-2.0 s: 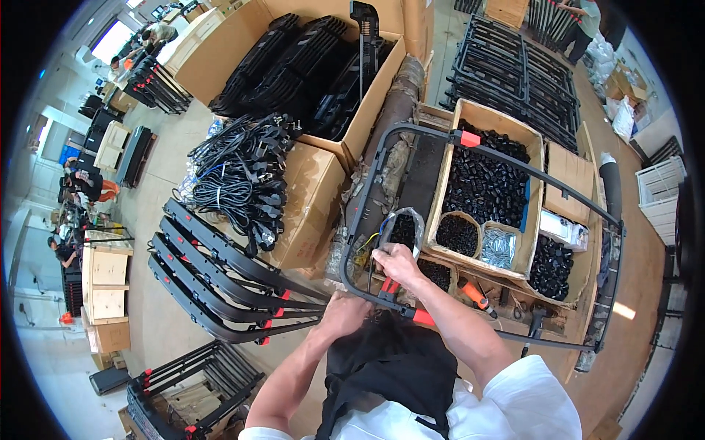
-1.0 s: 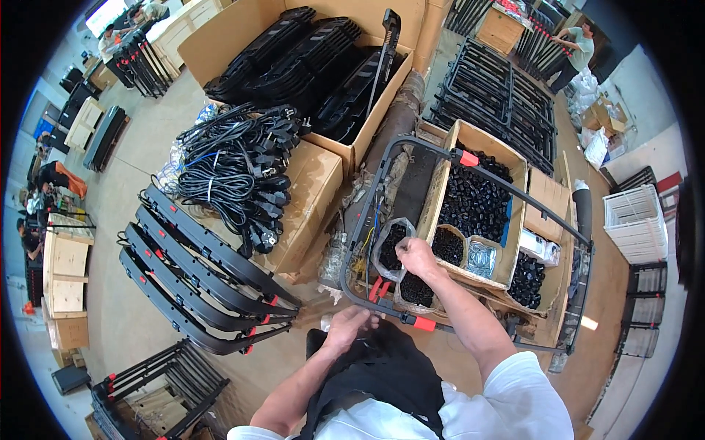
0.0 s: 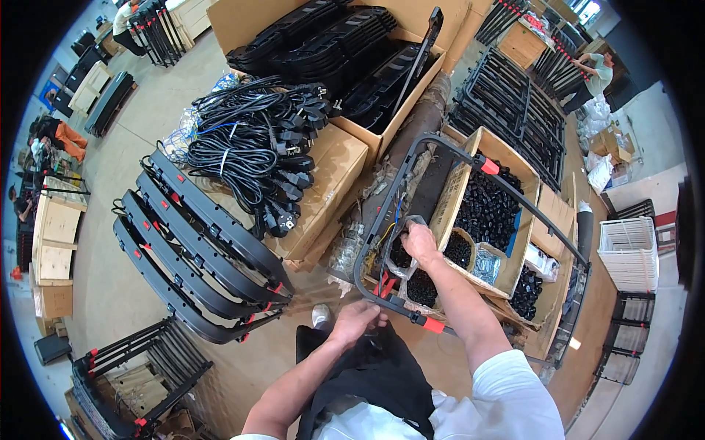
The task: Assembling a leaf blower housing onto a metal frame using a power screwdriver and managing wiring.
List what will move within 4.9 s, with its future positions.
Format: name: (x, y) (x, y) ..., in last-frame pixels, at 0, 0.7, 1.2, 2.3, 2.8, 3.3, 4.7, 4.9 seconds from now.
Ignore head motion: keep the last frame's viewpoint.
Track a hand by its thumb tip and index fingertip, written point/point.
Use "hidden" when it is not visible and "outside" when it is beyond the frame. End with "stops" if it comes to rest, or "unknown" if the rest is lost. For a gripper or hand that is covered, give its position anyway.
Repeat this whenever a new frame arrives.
small black plastic cord clip: hidden (404, 238) (412, 283) (373, 310) (372, 306) (362, 301) (363, 308) (362, 309)
left hand: (377, 307)/(382, 310) (378, 308)/(383, 310) (376, 305)/(380, 309) (367, 298)/(365, 300) (371, 301)/(372, 309) (364, 312)/(363, 306) (362, 312)/(362, 319) (362, 316)/(361, 322)
right hand: (405, 234)/(408, 226) (403, 236)/(403, 237) (422, 285)/(412, 278) (379, 309)/(373, 308) (376, 305)/(370, 307) (373, 309)/(370, 302) (372, 313)/(368, 308) (372, 317)/(368, 310)

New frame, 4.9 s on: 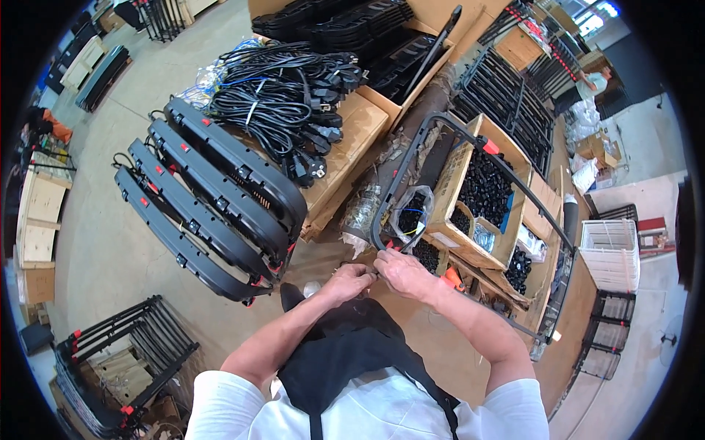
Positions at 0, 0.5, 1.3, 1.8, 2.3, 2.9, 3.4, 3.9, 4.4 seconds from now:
black power cord with blue and yellow wire ends: (399, 244) (387, 261) (384, 254) (379, 252) (370, 265) stops
red-handled pliers: (391, 251) (391, 251) (395, 298) (403, 297) (409, 309) (400, 293) (393, 294) stops
left hand: (374, 277)/(372, 285) (370, 280)/(372, 282) (373, 275)/(375, 274) (374, 271)/(369, 267) (385, 250)/(369, 252) (402, 239)/(389, 234) stops
right hand: (385, 278)/(381, 270) (376, 258)/(392, 252) (372, 313)/(390, 293) (378, 316)/(393, 286) (370, 318)/(397, 286) (365, 298)/(388, 275) (358, 299)/(387, 272) (368, 307)/(386, 286) (364, 311)/(369, 297)

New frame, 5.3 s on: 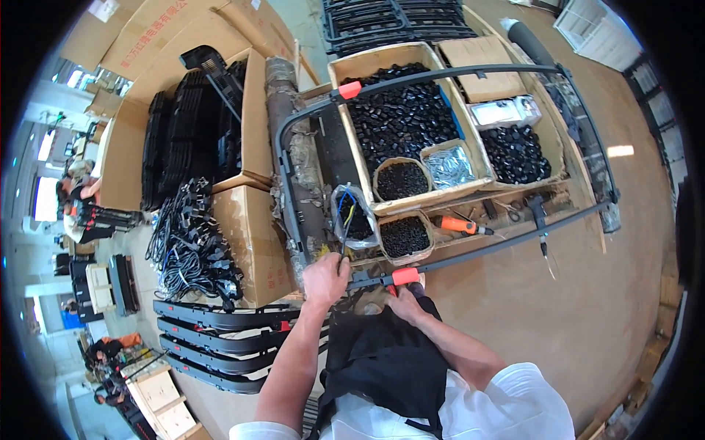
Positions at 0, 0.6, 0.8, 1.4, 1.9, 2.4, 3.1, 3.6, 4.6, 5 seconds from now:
red-handled pliers: (391, 289) (381, 262) stops
black vented plastic housing cover: (189, 126) (189, 126) (187, 120) (211, 143) (327, 199) (312, 188) stops
orange pneumatic screwdriver: (459, 224) (459, 224) (459, 224) (459, 224) (459, 224) (459, 224) (473, 230) (485, 228) (540, 288) (534, 250)
left hand: (351, 259)/(342, 265) (212, 156)/(195, 149) (193, 158)/(177, 157) (217, 220)/(232, 207) (327, 263)/(309, 248) (355, 231)/(349, 220) (408, 252)/(414, 245) (416, 238)/(412, 243) (414, 226)/(416, 233) (416, 214)/(419, 220)
right hand: (390, 299)/(393, 292) (406, 284)/(407, 280) (425, 298)/(425, 297) (323, 200)/(334, 183) (344, 218)/(353, 218) (428, 259)/(424, 266) (450, 226)/(447, 231) (475, 226)/(471, 223) (503, 285)/(523, 253) (495, 253)/(512, 217)

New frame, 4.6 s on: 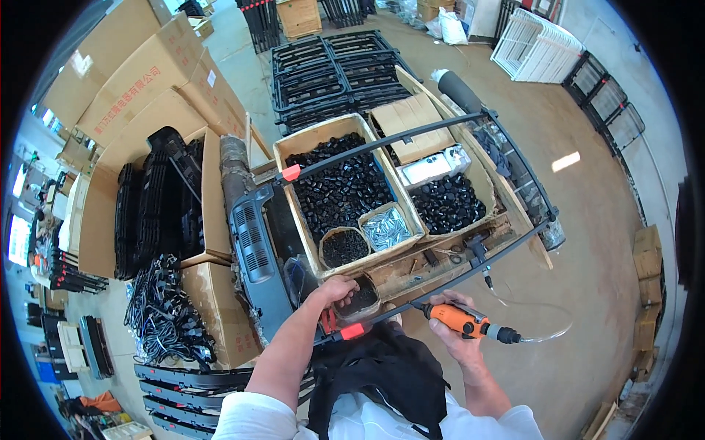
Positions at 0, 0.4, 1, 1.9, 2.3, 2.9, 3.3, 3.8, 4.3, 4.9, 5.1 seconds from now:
orange pneumatic screwdriver: (460, 321) (443, 295) (345, 282) (238, 266) (218, 258) (218, 255) (217, 259) (218, 262) (215, 273) (223, 268) (234, 284)
handful of small black screws: (350, 295) (350, 287) (309, 298) (272, 286) hidden hidden hidden hidden hidden hidden (290, 323)
left hand: (354, 285)/(358, 290) (353, 275)/(357, 279) (301, 286)/(311, 286) (261, 280)/(270, 274) (249, 294)/(253, 286) (260, 288)/(255, 281) (262, 292)/(258, 285) (263, 292)/(259, 286) (258, 294)/(260, 290) (281, 308)/(291, 305) (281, 314)/(292, 313)
right hand: (432, 324)/(446, 293) (416, 300)/(427, 268) (347, 291)/(340, 255) (264, 281)/(258, 250) (241, 271)/(233, 244) (239, 270)/(234, 244) (240, 272)/(234, 249) (243, 276)/(235, 253) (238, 282)/(232, 266) (241, 279)/(236, 254) (254, 296)/(247, 266)

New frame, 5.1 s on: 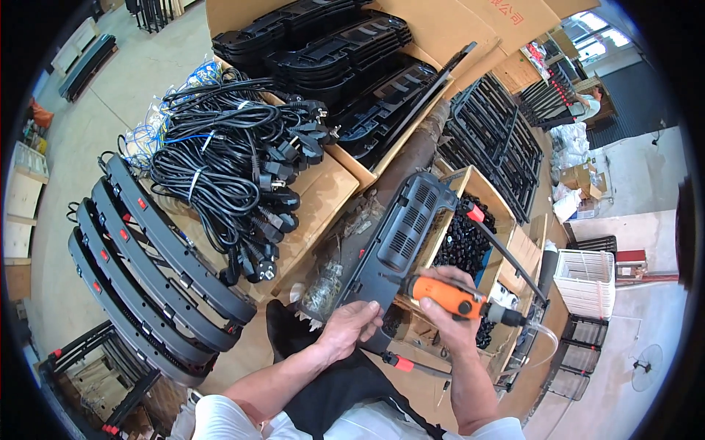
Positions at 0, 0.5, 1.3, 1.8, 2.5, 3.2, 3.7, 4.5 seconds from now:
orange pneumatic screwdriver: (454, 298) (462, 374) (437, 401) (436, 393) (413, 383) (412, 379) (420, 390) (387, 373)
handful of small black screws: (371, 319) (385, 358) (374, 369) hidden hidden (355, 364) (353, 360) (338, 357)
left hand: (374, 305)/(381, 312) (382, 351)/(392, 348) (375, 357)/(383, 361) (376, 338)/(380, 326) (368, 332)/(375, 324) (360, 352)/(363, 356) (354, 343)/(361, 347) (342, 353)/(348, 353)
right hand: (421, 301)/(439, 271) (439, 378)/(458, 354) (412, 402)/(432, 386) (414, 391)/(433, 374) (394, 382)/(410, 362) (390, 379)/(400, 362) (392, 391)/(407, 369) (365, 372)/(372, 355)

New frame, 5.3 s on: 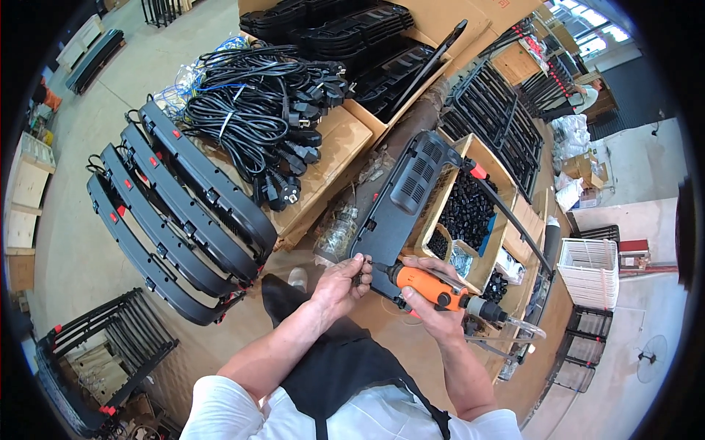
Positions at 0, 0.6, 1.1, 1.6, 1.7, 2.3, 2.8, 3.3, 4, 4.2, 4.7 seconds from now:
orange pneumatic screwdriver: (437, 290) (425, 265) (402, 254) (399, 249) (413, 251) (511, 228) (520, 194) (507, 165) (496, 159) (495, 159) (512, 159)
handful of small black screws: (359, 275) (366, 270) (364, 282) (358, 278) (359, 271) (438, 223) (460, 195) (458, 196) (456, 193) (455, 193) (457, 180)
left hand: (357, 255)/(366, 262) (362, 251)/(374, 260) (367, 266)/(376, 275) (361, 262)/(367, 271) (361, 256)/(367, 266) (436, 205)/(446, 210) (457, 181)/(465, 185) (454, 180)/(463, 188) (455, 180)/(460, 185) (457, 181)/(460, 186) (457, 171)/(459, 171)
right hand: (406, 292)/(423, 263) (395, 268)/(408, 240) (376, 255)/(382, 235) (375, 253)/(384, 233) (383, 254)/(395, 231) (487, 229)/(500, 206) (503, 195)/(509, 176) (492, 162)/(496, 149) (482, 159)/(482, 150) (481, 159)/(481, 150) (496, 156)/(499, 144)

